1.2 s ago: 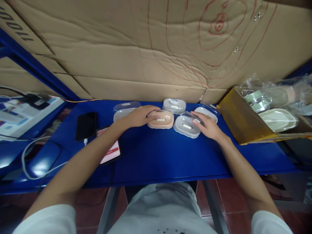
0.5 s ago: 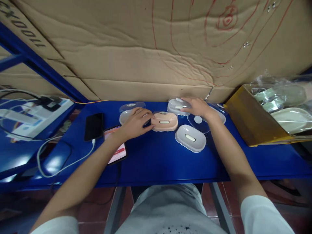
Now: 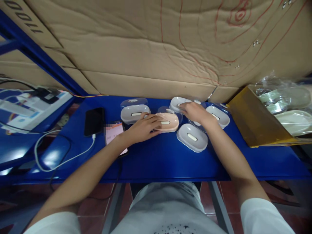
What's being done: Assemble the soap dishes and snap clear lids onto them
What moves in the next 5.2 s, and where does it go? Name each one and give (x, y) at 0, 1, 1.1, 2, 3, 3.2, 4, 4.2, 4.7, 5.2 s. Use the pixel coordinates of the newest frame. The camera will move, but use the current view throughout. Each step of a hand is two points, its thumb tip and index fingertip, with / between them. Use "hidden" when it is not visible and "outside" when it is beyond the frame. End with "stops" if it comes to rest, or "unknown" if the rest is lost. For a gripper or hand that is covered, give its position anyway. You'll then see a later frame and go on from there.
grey soap dish tray: (135, 114) (136, 113) (136, 112) (146, 107) stops
grey soap dish tray: (192, 137) (192, 137) (192, 137) (192, 137) (190, 143) (188, 139) (226, 121) stops
grey soap dish tray: (217, 117) (217, 117) (218, 121) (219, 111) (222, 108) stops
cream soap dish base: hidden (163, 133) (163, 133) (163, 133) (163, 133) (164, 134) (165, 132) (159, 133) (159, 138) (157, 135)
cream soap dish base: hidden hidden hidden hidden (182, 145) (182, 145) (182, 150) (185, 145) (192, 138) (192, 138)
left hand: (161, 131)/(161, 130) (142, 122)/(142, 114) (140, 121)/(141, 113) (147, 113)/(151, 110) (145, 116)/(154, 109) (156, 127)/(165, 124) (159, 141)/(158, 138) (150, 140)/(150, 141) (147, 147)/(148, 148) (149, 141)/(155, 118)
right hand: (182, 110)/(178, 109) (203, 91)/(201, 91) (209, 100)/(208, 103) (223, 111)/(220, 106) (189, 155)/(185, 144) (193, 151)/(187, 140) (174, 166)/(172, 152) (192, 156)/(178, 153) (168, 129)/(169, 121) (172, 130)/(169, 126)

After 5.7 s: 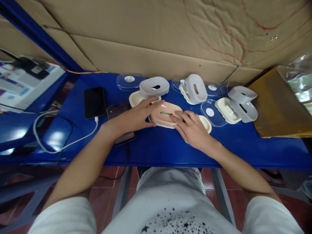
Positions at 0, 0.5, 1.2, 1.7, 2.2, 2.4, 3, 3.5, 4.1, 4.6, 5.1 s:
peach soap dish tray: (166, 114) (166, 115) (166, 116) (166, 116) (166, 116) (166, 116) (166, 116) (166, 116) (167, 118) (171, 119) (172, 124)
cream soap dish base: (203, 125) (203, 125) (203, 125) (203, 125) (203, 125) (203, 125) (203, 125) (203, 125) (191, 133) (199, 124) (192, 111)
left hand: (156, 123)/(165, 102) (128, 109)/(124, 88) (124, 119)/(125, 92) (124, 119)/(126, 94) (125, 121)/(127, 94) (121, 114)/(120, 93) (121, 109)/(121, 98) (122, 105)/(122, 96) (164, 130)/(173, 117) (169, 130)/(175, 122) (174, 135)/(178, 130)
right hand: (175, 126)/(171, 116) (175, 128)/(167, 118) (175, 128)/(168, 118) (175, 128)/(167, 118) (175, 128)/(167, 118) (175, 129)/(166, 117) (175, 128)/(166, 117) (175, 128)/(167, 117) (179, 131)/(170, 119) (196, 137)/(191, 126) (183, 135)/(179, 115)

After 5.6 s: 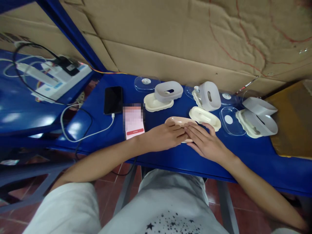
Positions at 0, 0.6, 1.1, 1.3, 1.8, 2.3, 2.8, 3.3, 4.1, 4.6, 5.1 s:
peach soap dish tray: (181, 129) (183, 140) stops
cream soap dish base: (157, 103) (157, 103) (157, 103) (157, 103) (163, 104) (163, 106) (172, 109) (186, 132) (192, 127) (188, 129) (187, 128)
left hand: (181, 139)/(187, 137) (171, 112)/(179, 103) (167, 96)/(167, 95) (164, 94)/(168, 90) (164, 106)/(168, 103) (170, 103)/(170, 100) (174, 114)/(174, 112) (188, 143)/(196, 139) (180, 159)/(183, 148) (178, 152)/(192, 147) (171, 153)/(179, 146)
right hand: (187, 143)/(183, 127) (203, 132)/(196, 119) (202, 131)/(194, 122) (202, 130)/(194, 121) (201, 131)/(194, 121) (199, 132)/(193, 121) (207, 124)/(203, 118) (201, 139)/(195, 123) (197, 136)/(192, 124) (195, 140)/(188, 132) (194, 140)/(188, 131)

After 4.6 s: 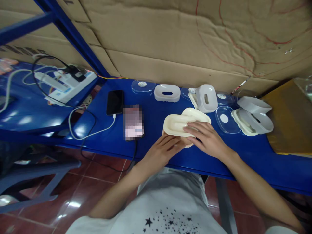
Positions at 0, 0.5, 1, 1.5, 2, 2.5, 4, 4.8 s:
left hand: (173, 149)/(187, 144) (166, 150)/(174, 143) (142, 141)/(139, 129) (122, 117)/(125, 112) (126, 116)/(129, 109) (122, 114)/(127, 105) (128, 115)/(130, 109) (131, 122)/(138, 118)

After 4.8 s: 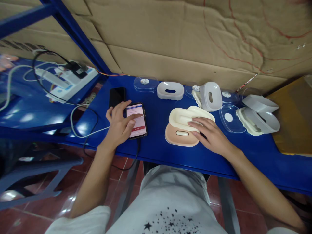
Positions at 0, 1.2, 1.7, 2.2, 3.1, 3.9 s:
peach soap dish tray: (181, 135) (185, 133) (184, 127) (185, 121) (193, 117) (194, 114)
cream soap dish base: hidden hidden (185, 138) (178, 138) (177, 134) (176, 130)
cream soap dish base: (202, 114) (198, 119) (198, 118) (227, 121) stops
cream soap dish base: (185, 119) (192, 113) (205, 110) (215, 110) stops
left hand: (134, 121)/(141, 117) (182, 150)/(189, 142) (184, 136)/(188, 132) (182, 145)/(180, 140) (178, 147)/(182, 142) (167, 142)/(179, 125)
right hand: (194, 133)/(187, 124) (202, 125)/(195, 119) (209, 122)/(202, 113) (190, 136)/(190, 128) (193, 131)/(192, 122) (201, 126)/(196, 118)

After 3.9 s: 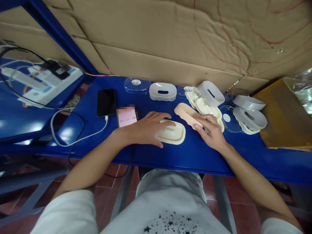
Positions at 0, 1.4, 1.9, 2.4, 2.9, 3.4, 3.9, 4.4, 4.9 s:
peach soap dish tray: (189, 116) (171, 126) (162, 122) (162, 122) (162, 122) (172, 117) (174, 126) (177, 131) (174, 129)
grey soap dish tray: (163, 92) (163, 92) (164, 92) (175, 121) (175, 124) (191, 110) (190, 109) (187, 111) (191, 108)
cream soap dish base: (209, 109) (203, 112) (197, 115) (198, 119) stops
smartphone with pink screen: (128, 121) (128, 121) (128, 121) (129, 123) (143, 112) (144, 105) stops
left hand: (163, 144)/(174, 126) (165, 136)/(170, 113) (155, 99)/(157, 95) (150, 132)/(139, 114) (144, 127)/(134, 107) (166, 133)/(172, 113) (166, 138)/(171, 136) (168, 139)/(171, 137) (159, 116)/(157, 111)
right hand: (195, 126)/(191, 118) (204, 121)/(202, 117) (195, 126)/(192, 119) (182, 140)/(178, 124) (183, 138)/(177, 125) (197, 125)/(195, 116) (197, 125)/(195, 112) (199, 125)/(196, 111) (200, 121)/(200, 112)

